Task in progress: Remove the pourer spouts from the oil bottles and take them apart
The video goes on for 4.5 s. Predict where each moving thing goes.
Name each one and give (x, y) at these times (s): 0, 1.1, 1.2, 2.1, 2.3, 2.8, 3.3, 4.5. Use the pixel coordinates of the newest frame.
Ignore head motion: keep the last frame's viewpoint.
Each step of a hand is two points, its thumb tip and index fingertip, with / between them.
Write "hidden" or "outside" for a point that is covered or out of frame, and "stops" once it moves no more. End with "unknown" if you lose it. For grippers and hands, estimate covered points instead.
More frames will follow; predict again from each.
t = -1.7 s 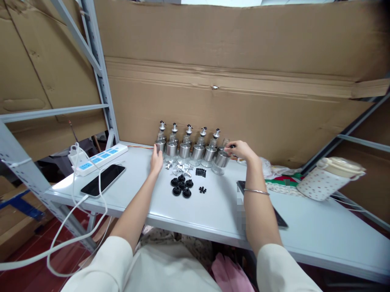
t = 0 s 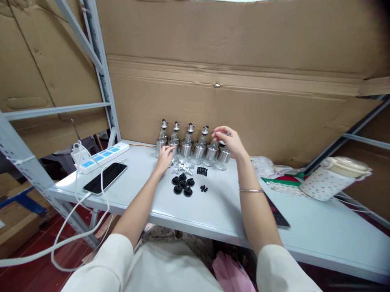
silver pourer spout body: hidden (191, 157) (190, 160) (186, 158) (188, 160) (186, 164) (178, 154) (178, 154)
small black nozzle cap: hidden hidden hidden (191, 159) (194, 160) (202, 164) (209, 166) (216, 177)
left hand: (170, 153)/(175, 148) (185, 159)/(189, 153) (193, 165)/(194, 157) (187, 149)/(184, 161) (190, 153)/(185, 164) (192, 156)/(186, 168) (178, 146)/(177, 156) (177, 146)/(176, 155)
right hand: (216, 134)/(215, 133) (188, 146)/(191, 156) (191, 146)/(195, 158) (183, 163)/(187, 157) (184, 161)/(190, 161) (187, 162)/(193, 169) (208, 162)/(210, 167) (210, 166)/(213, 174)

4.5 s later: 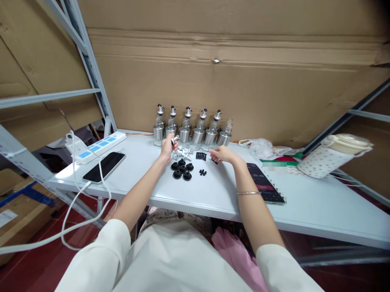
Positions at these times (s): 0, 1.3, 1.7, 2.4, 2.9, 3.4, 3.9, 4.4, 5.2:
silver pourer spout body: (175, 140) (179, 142) (183, 147) (192, 149) (185, 146) (185, 146) (186, 145) (193, 148) (191, 147)
small black nozzle cap: (214, 161) (204, 158) (205, 158) (205, 158) hidden hidden hidden hidden hidden
left hand: (174, 132)/(173, 141) (179, 135)/(178, 144) (186, 139)/(183, 149) (194, 151)/(193, 151) (190, 145)/(188, 146) (190, 145)/(189, 147) (192, 144)/(190, 147) (196, 149)/(193, 149) (195, 139)/(183, 150)
right hand: (208, 151)/(212, 158) (208, 156)/(198, 156) (195, 144)/(192, 149) (196, 146)/(203, 153) (200, 167)/(202, 164) (197, 169)/(201, 169) (191, 145)/(189, 151) (198, 135)/(197, 154) (199, 141)/(202, 153)

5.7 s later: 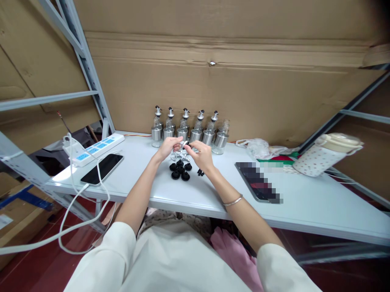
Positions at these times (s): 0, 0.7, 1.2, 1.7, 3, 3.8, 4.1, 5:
silver pourer spout body: (183, 144) (177, 144) (172, 144) (172, 149) (174, 150) (174, 149) hidden hidden
silver pourer spout body: (214, 116) (214, 116) (214, 116) (214, 116) (214, 116) (214, 116) (214, 116) (219, 105)
round black spout collar: (186, 145) (182, 145) (197, 143) (193, 146) (186, 164) stops
left hand: (186, 135)/(174, 145) (176, 135)/(167, 143) (171, 144)/(169, 148) (172, 151)/(171, 151) (172, 151)/(173, 151) (171, 151)/(173, 151) (171, 151)/(173, 152) (163, 138)/(158, 129)
right hand: (185, 145)/(187, 152) (187, 148)/(186, 148) (197, 145)/(196, 142) (196, 149)/(192, 145) (195, 163)/(188, 164) (167, 178)/(166, 170) (187, 137)/(187, 129) (235, 86)/(233, 84)

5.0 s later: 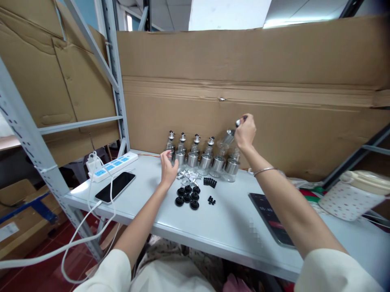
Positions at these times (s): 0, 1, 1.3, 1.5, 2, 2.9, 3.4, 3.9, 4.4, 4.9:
glass oil bottle with steel sleeve: (220, 161) (209, 169) (214, 180) (210, 183) (200, 167) (220, 166) stops
silver pourer spout body: (230, 135) (224, 152) (230, 151) (230, 151) (229, 148) (233, 151) hidden hidden hidden (200, 174)
round black spout collar: hidden (221, 156) (228, 155) (228, 156) (228, 152) hidden hidden hidden hidden hidden
left hand: (176, 161)/(172, 153) (210, 182)/(205, 168) (212, 198)/(217, 191) (204, 196)/(216, 194) (206, 182)/(208, 176) (181, 162)/(178, 151) (171, 162)/(163, 153) (172, 163)/(164, 154) (205, 179)/(200, 157) (199, 177)/(198, 176)
right hand: (245, 120)/(243, 117) (213, 134)/(218, 152) (218, 131)/(228, 150) (222, 126)/(231, 148) (219, 133)/(222, 140) (223, 155)/(227, 158) (222, 156)/(224, 156) (223, 158)/(224, 154) (200, 167)/(210, 172) (195, 173)/(202, 176)

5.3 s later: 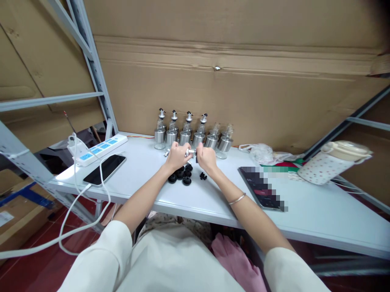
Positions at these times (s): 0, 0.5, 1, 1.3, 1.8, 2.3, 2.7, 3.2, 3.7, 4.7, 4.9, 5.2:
silver pourer spout body: (190, 152) (183, 147) (183, 147) (183, 147) (183, 148) (185, 151) (189, 152) (192, 150) (189, 149) (189, 149) (190, 150) (189, 147)
small black nozzle cap: (196, 153) (205, 159) (212, 163) (209, 165) (208, 163) (208, 163) hidden hidden hidden hidden hidden hidden
left hand: (190, 152)/(189, 152) (183, 149)/(183, 148) (184, 149)/(183, 148) (183, 149)/(183, 148) (183, 150)/(184, 149) (187, 153)/(186, 152) (193, 154)/(189, 152) (194, 154)/(193, 150) (191, 150)/(191, 148) (192, 152)/(191, 149) (193, 152)/(192, 151) (191, 146)/(192, 143)
right hand: (198, 145)/(196, 158) (212, 156)/(209, 157) (216, 160)/(210, 161) (215, 160)/(209, 159) (213, 159)/(208, 158) (202, 152)/(202, 156) (194, 149)/(196, 155) (194, 144)/(201, 154) (199, 164)/(200, 167) (197, 175)/(204, 174) (195, 167)/(201, 167) (192, 146)/(189, 151)

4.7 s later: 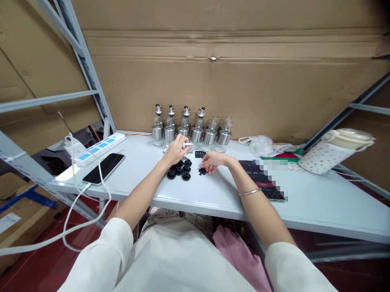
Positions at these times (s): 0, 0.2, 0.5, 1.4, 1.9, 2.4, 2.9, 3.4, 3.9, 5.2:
silver pourer spout body: (187, 144) (189, 145) (187, 142) (183, 142) (191, 145) (185, 141) (183, 143) (177, 140) (179, 149) (181, 149)
round black spout collar: hidden hidden hidden (186, 143) (196, 145) (189, 143) (187, 144) (196, 142) (188, 148) (188, 160)
left hand: (190, 147)/(189, 145) (192, 147)/(191, 146) (189, 141)/(190, 138) (186, 134)/(176, 143) (190, 143)/(189, 146) (185, 139)/(179, 145) (185, 137)/(176, 147) (178, 136)/(173, 145) (179, 151)/(179, 150) (178, 149)/(179, 150)
right hand: (196, 170)/(204, 169) (195, 162)/(201, 162) (190, 141)/(187, 146) (186, 140)/(188, 147) (194, 137)/(196, 144) (189, 142)/(192, 144) (191, 147)/(186, 149) (197, 145)/(193, 146) (192, 152)/(187, 150) (188, 164)/(186, 163)

